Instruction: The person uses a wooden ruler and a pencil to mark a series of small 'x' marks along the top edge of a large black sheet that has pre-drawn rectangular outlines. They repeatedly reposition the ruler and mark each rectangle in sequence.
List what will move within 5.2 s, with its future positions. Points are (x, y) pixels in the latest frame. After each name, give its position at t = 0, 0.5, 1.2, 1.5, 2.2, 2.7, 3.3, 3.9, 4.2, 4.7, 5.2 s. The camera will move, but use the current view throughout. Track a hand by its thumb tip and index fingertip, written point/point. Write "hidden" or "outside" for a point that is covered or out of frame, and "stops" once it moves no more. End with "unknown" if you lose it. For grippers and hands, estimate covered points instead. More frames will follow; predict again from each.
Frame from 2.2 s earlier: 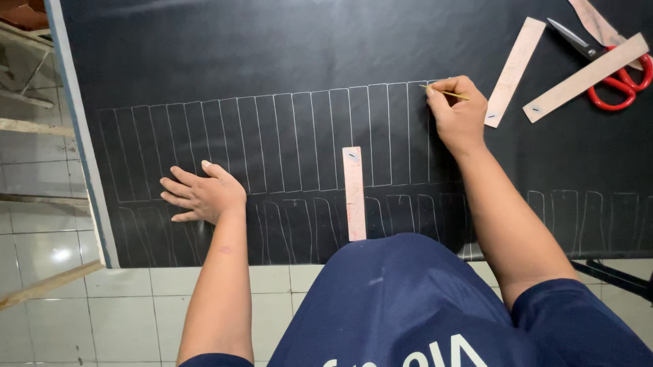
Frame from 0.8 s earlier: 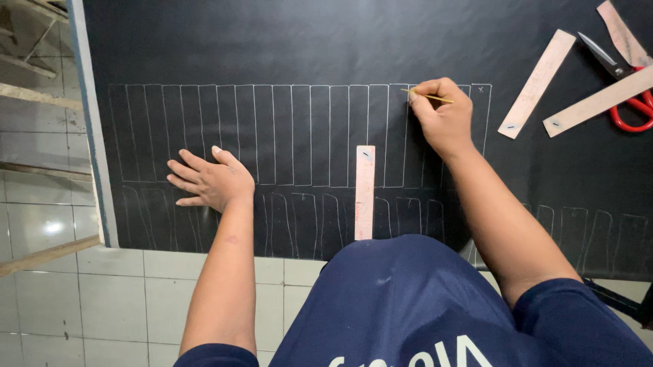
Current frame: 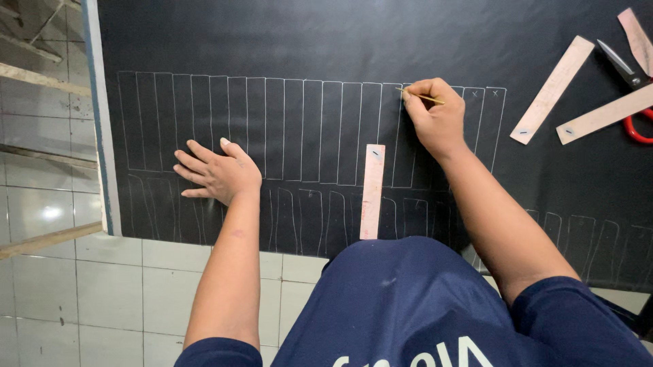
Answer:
thin gold marking pen: (420, 96) (418, 97) (387, 95) (371, 93) (374, 98) (364, 165) (336, 129) (325, 101) (330, 103) (304, 100) (286, 98)
left hand: (223, 143)/(188, 143) (222, 141)/(187, 142) (218, 141)/(184, 142) (215, 142)/(181, 142) (216, 140)/(182, 140) (227, 154)/(182, 152) (149, 127)/(119, 97) (154, 118)/(125, 88) stops
right hand: (407, 93)/(410, 93) (405, 92)/(409, 92) (375, 93)/(377, 92) (357, 93)/(361, 92) (359, 95)/(365, 95) (353, 162)/(352, 166) (318, 122)/(325, 121) (308, 87)/(314, 89) (317, 90)/(321, 94) (290, 90)/(294, 92) (270, 90)/(277, 91)

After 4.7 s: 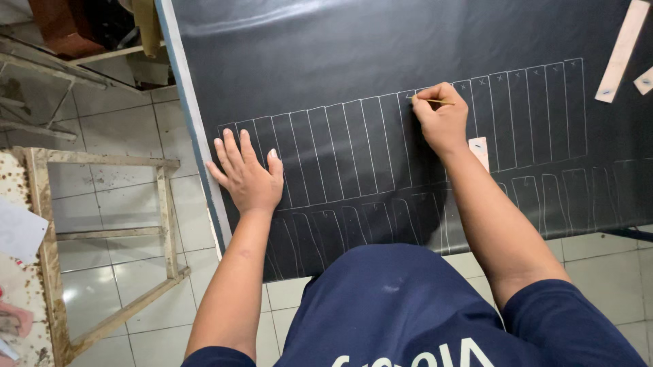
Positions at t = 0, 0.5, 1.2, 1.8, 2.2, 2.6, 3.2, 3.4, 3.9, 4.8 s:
thin gold marking pen: (431, 100) (413, 102) (402, 104) (389, 105) (368, 107) (368, 108) (339, 112) (340, 111) (318, 113) (291, 117)
right hand: (414, 94)/(418, 95) (396, 98)/(401, 98) (385, 101)/(389, 100) (373, 101)/(377, 102) (351, 104)/(356, 104) (352, 105)/(357, 106) (325, 112)/(328, 110) (327, 110)/(331, 109) (305, 114)/(307, 112) (277, 117)/(281, 116)

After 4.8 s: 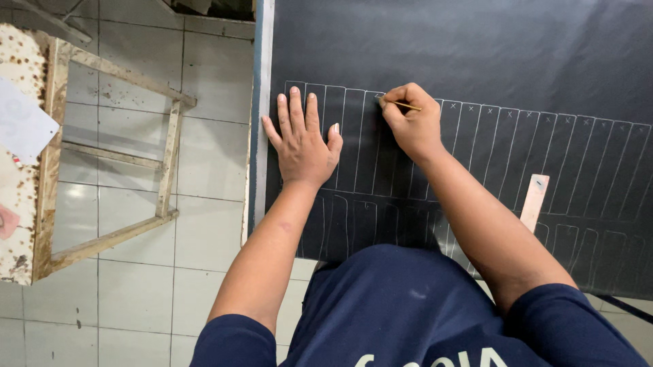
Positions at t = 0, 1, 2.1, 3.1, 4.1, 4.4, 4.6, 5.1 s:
thin gold marking pen: (399, 104) (377, 99) (336, 88) (306, 82) (495, 191) (538, 239) (564, 267) outside
pink template strip with blue mark: (532, 209) (532, 209) (532, 209) (532, 209) (532, 209) (522, 215) (521, 224) (597, 271)
left hand: (335, 128)/(308, 95) (328, 125)/(302, 93) (317, 124)/(297, 106) (316, 123)/(294, 104) (338, 139)/(319, 120) (351, 154)/(332, 134) (360, 157)/(341, 135) (546, 264)/(541, 234)
right hand: (384, 99)/(388, 100) (364, 95)/(366, 95) (322, 87)/(324, 85) (294, 82)/(295, 79) (504, 185)/(497, 171) (527, 252)/(563, 248) (540, 265)/(566, 260) outside/(647, 316)

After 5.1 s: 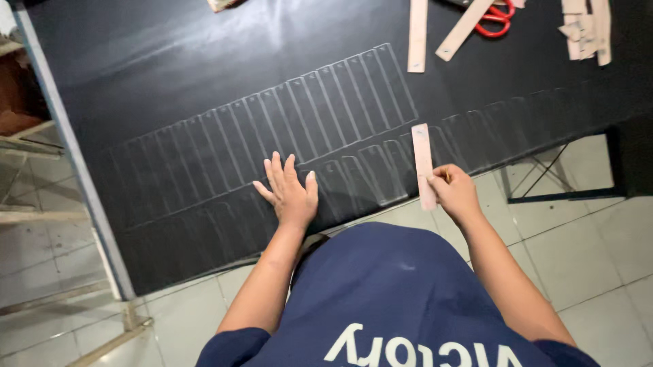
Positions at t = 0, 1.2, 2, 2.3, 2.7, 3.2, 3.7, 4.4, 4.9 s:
thin gold marking pen: (445, 176) (547, 13) (481, 59) (459, 75) (454, 59) (441, 77) stops
pink template strip with blue mark: (423, 167) (508, 18) (516, 24) stops
pale wooden template strip: (417, 31) (412, 35) (419, 82) (422, 94) (414, 85) (402, 86) stops
left hand: (310, 176)/(286, 156) (444, 60)/(426, 36) (432, 91)/(433, 89) (440, 103)/(448, 107) (414, 87)/(410, 75) (419, 90)/(413, 63) stops
right hand: (430, 176)/(431, 176) (524, 23)/(522, 22) (460, 75)/(447, 78) (448, 80)/(446, 78) (443, 70)/(433, 69) (437, 96)/(428, 70) (431, 97)/(426, 71) (439, 102)/(426, 71) (448, 74)/(439, 69)

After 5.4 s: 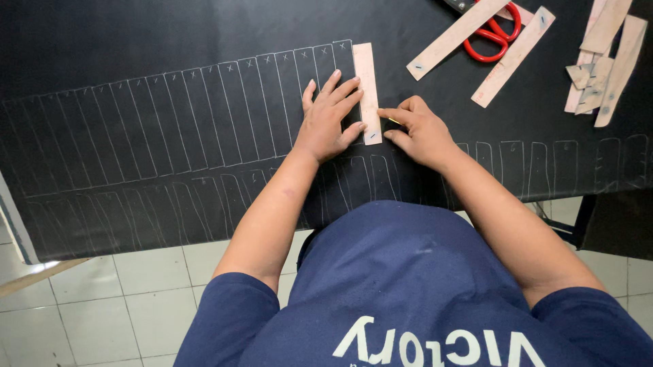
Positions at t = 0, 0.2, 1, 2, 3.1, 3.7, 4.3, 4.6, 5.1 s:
thin gold marking pen: (392, 119) (391, 121) (391, 121) hidden (373, 32) (381, 35) (393, 135) (395, 141) (378, 146)
right hand: (388, 136)/(381, 112) (388, 137)/(380, 113) (385, 144)/(380, 113) (429, 112)/(423, 103) (371, 25)/(367, 27) (379, 32)/(382, 31) (392, 139)/(391, 134) (393, 144)/(392, 139) (376, 150)/(374, 144)

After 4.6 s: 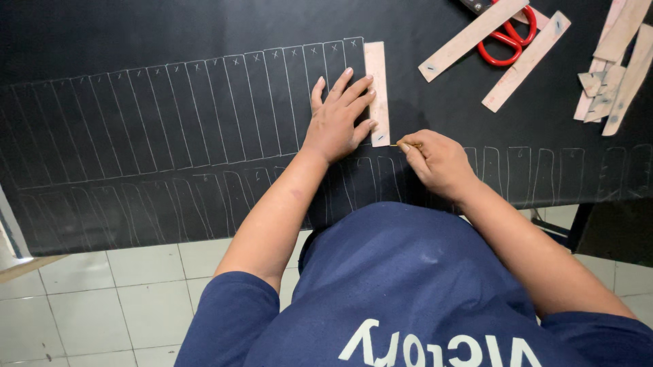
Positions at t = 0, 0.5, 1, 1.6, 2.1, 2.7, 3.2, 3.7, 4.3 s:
thin gold marking pen: (405, 145) (388, 149) (425, 120) (419, 124) (418, 125) (419, 125) (416, 38) (419, 29) (426, 137)
pale wooden template strip: (377, 94) (377, 93) (378, 94) (400, 92) stops
left hand: (374, 124)/(373, 94) (374, 125)/(373, 95) (372, 132)/(373, 92) (392, 131)/(396, 87) unknown
right hand: (403, 148)/(402, 143) (386, 154)/(383, 148) (427, 120)/(423, 121) (409, 147)/(413, 112) (409, 146)/(410, 113) (412, 137)/(411, 113) (421, 30)/(414, 31) (417, 23)/(419, 25) (425, 140)/(423, 135)

